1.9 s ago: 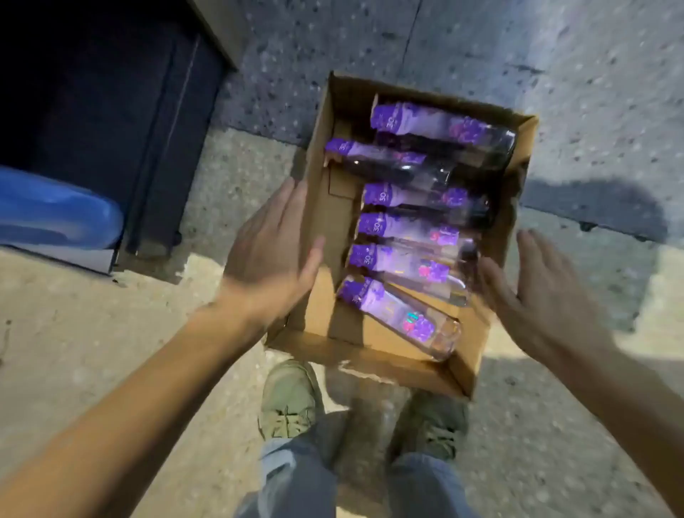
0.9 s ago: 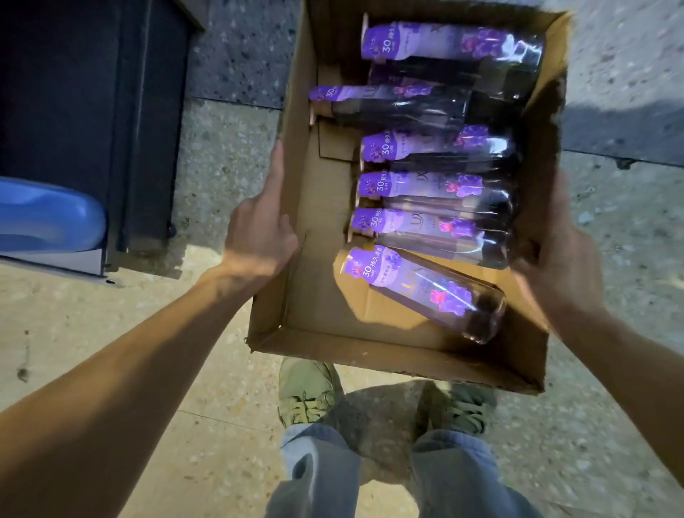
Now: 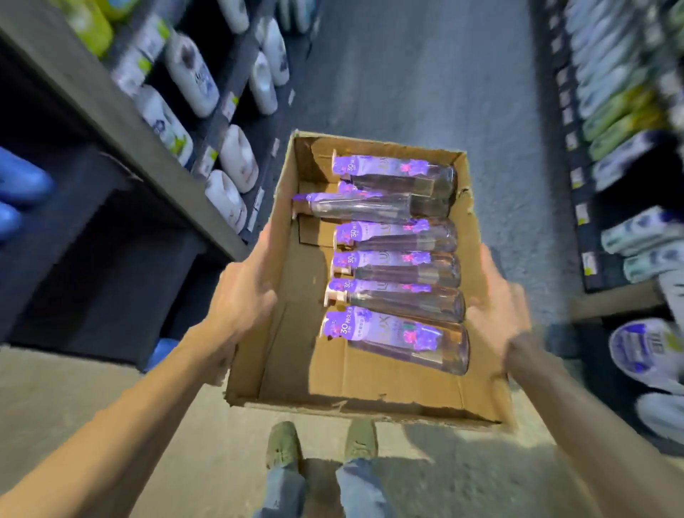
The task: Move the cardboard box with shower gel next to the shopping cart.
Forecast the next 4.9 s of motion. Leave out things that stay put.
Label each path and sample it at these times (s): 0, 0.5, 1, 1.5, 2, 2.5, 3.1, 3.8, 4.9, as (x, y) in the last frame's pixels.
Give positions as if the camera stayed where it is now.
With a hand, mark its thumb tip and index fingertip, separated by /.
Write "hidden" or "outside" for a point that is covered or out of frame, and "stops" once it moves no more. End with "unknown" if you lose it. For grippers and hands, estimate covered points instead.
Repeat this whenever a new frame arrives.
open cardboard box: (374, 278) (526, 143) outside outside outside outside outside outside outside
purple LUX shower gel bottle: (395, 339) outside outside outside outside outside outside outside outside
purple LUX shower gel bottle: (355, 207) outside outside outside outside outside outside outside outside
purple LUX shower gel bottle: (395, 235) (564, 59) outside outside outside outside outside outside outside
purple LUX shower gel bottle: (393, 174) outside outside outside outside outside outside outside outside
purple LUX shower gel bottle: (395, 267) (573, 112) outside outside outside outside outside outside outside
purple LUX shower gel bottle: (395, 198) outside outside outside outside outside outside outside outside
purple LUX shower gel bottle: (395, 300) (585, 175) outside outside outside outside outside outside outside
left hand: (262, 290)/(269, 213) (272, 93)/outside outside outside outside outside outside outside outside
right hand: (461, 297)/(475, 236) outside outside outside outside outside outside outside outside

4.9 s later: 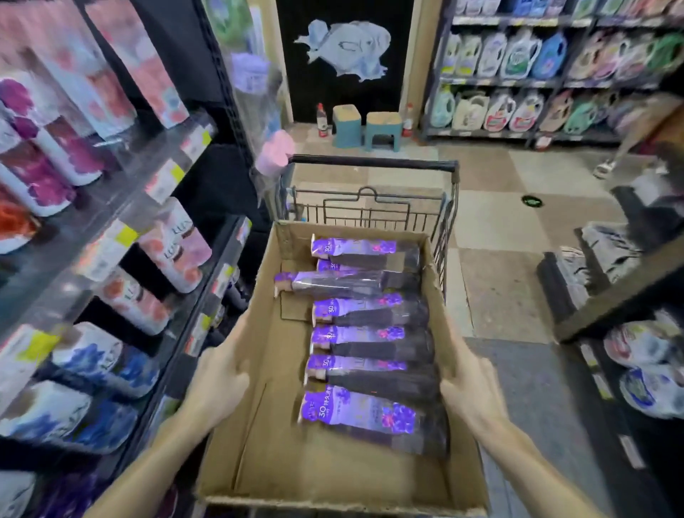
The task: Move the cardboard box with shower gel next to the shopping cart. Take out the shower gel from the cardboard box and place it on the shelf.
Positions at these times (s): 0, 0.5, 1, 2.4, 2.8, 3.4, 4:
open cardboard box: (347, 363) (348, 323) (354, 352) (343, 370) stops
purple LUX shower gel bottle: (374, 419) (360, 358) (358, 383) (359, 402) (357, 409) (357, 414) (357, 415)
purple LUX shower gel bottle: (331, 283) (337, 276) (345, 307) (341, 328) (337, 332) (332, 339) (337, 344)
purple LUX shower gel bottle: (371, 312) (362, 292) (365, 324) (360, 349) stops
purple LUX shower gel bottle: (366, 254) (363, 259) (371, 297) (359, 316) stops
purple LUX shower gel bottle: (372, 343) (364, 320) (366, 349) (360, 369) stops
purple LUX shower gel bottle: (374, 272) (364, 273) (370, 308) (347, 326) stops
purple LUX shower gel bottle: (372, 376) (364, 341) (364, 370) (360, 389) stops
left hand: (237, 368)/(254, 302) (279, 334)/(283, 291) (297, 364)/(304, 317) (328, 388)/(327, 391) (356, 397)/(346, 413) (357, 402)/(343, 415) (359, 404)/(337, 417)
right hand: (450, 377)/(449, 305) (414, 344)/(414, 295) (403, 378)/(408, 332) (366, 329)/(366, 323) (347, 331)/(349, 327) (343, 339)/(348, 336) (332, 347)/(341, 341)

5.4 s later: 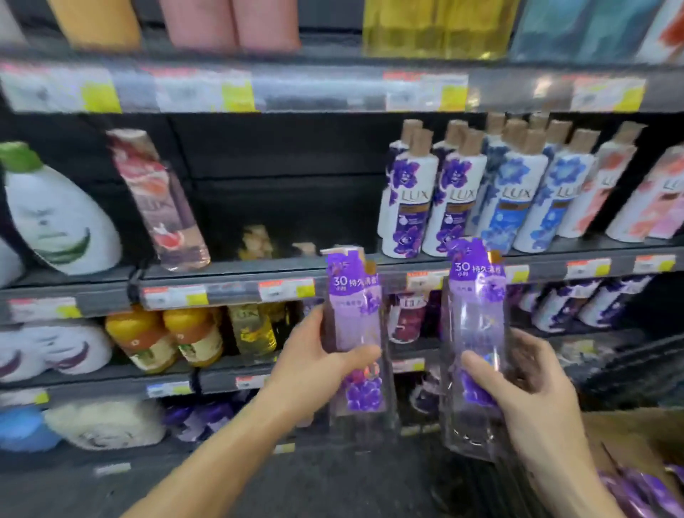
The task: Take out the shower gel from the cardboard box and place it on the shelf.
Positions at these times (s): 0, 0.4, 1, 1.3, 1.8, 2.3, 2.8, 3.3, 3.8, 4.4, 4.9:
purple LUX shower gel bottle: (358, 347) (245, 276) (237, 220) (229, 220) (228, 213) (236, 209) (255, 180) (261, 164) stops
purple LUX shower gel bottle: (477, 347) (326, 231) (310, 170) (303, 166) (309, 161) stops
left hand: (376, 353)/(361, 320) (267, 284)/(251, 255) (263, 237)/(245, 212) (256, 242)/(242, 215) (248, 239)/(242, 208) (257, 238)/(245, 208) (267, 189)/(249, 167) (270, 175)/(248, 148) (273, 186)/(246, 155) (283, 186)/(230, 152) (382, 264)/(374, 236)
right hand: (466, 363)/(488, 334) (313, 252)/(339, 227) (298, 188)/(317, 165) (293, 187)/(309, 163) (299, 182)/(315, 163) (306, 204)/(334, 181) (321, 251)/(340, 232) (317, 255)/(341, 233) (317, 256)/(342, 239) (317, 254)/(342, 235) (388, 286)/(416, 254)

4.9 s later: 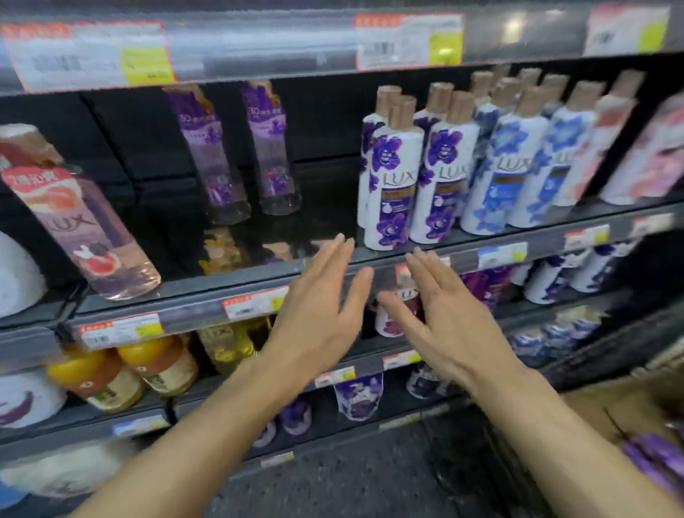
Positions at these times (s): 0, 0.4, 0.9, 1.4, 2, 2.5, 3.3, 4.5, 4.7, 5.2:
purple LUX shower gel bottle: hidden hidden outside outside outside outside (491, 347) (169, 243) (184, 239) (189, 226)
purple LUX shower gel bottle: hidden outside outside outside outside outside (574, 324) (273, 166) (276, 163) (278, 161)
left hand: (369, 268)/(355, 233) (660, 412)/(618, 365) outside outside/(657, 471) outside/(679, 490) outside/(673, 435) (499, 367)/(478, 306) (202, 280)/(185, 229) (218, 278)/(198, 224) (223, 268)/(203, 218)
right hand: (380, 296)/(406, 248) outside outside outside outside outside (546, 343)/(597, 304) (251, 168)/(285, 150) (254, 167)/(286, 147) (256, 167)/(291, 146)

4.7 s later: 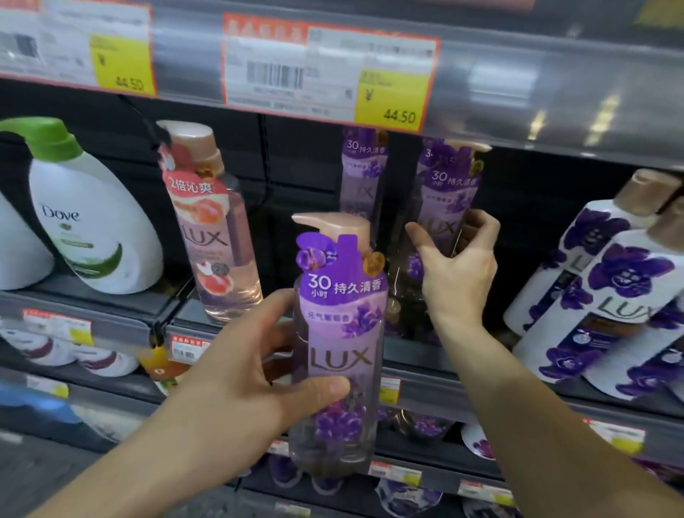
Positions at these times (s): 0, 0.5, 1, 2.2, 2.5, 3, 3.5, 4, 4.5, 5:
purple LUX shower gel bottle: (337, 347) (348, 332) (354, 272) (354, 207) stops
left hand: (351, 399)/(344, 302) (362, 388)/(356, 300) (360, 305)/(358, 245) (363, 260)/(335, 215) (364, 256)/(337, 213) (383, 348)/(356, 287) outside outside outside outside
right hand: (413, 224)/(460, 210) (415, 225)/(463, 208) (419, 338)/(454, 305) (408, 358)/(452, 315) (409, 359)/(453, 315) (415, 384)/(443, 336) outside unknown

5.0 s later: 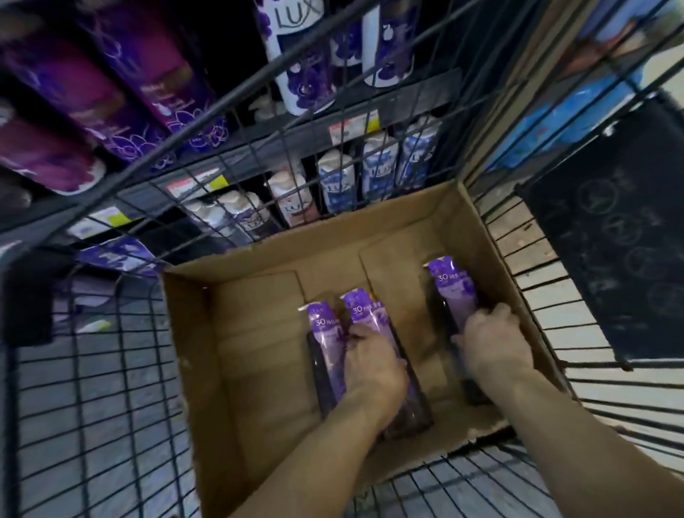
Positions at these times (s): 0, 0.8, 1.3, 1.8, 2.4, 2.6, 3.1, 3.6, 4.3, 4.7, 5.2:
purple LUX shower gel bottle: (385, 358) (367, 322) outside hidden hidden hidden hidden hidden hidden outside hidden
purple LUX shower gel bottle: (465, 326) (426, 299) outside hidden hidden outside outside outside stops
left hand: (402, 359)/(348, 327) (381, 330)/(341, 296) outside unknown
right hand: (456, 332)/(479, 318) (410, 321)/(447, 292) outside/(18, 164) unknown

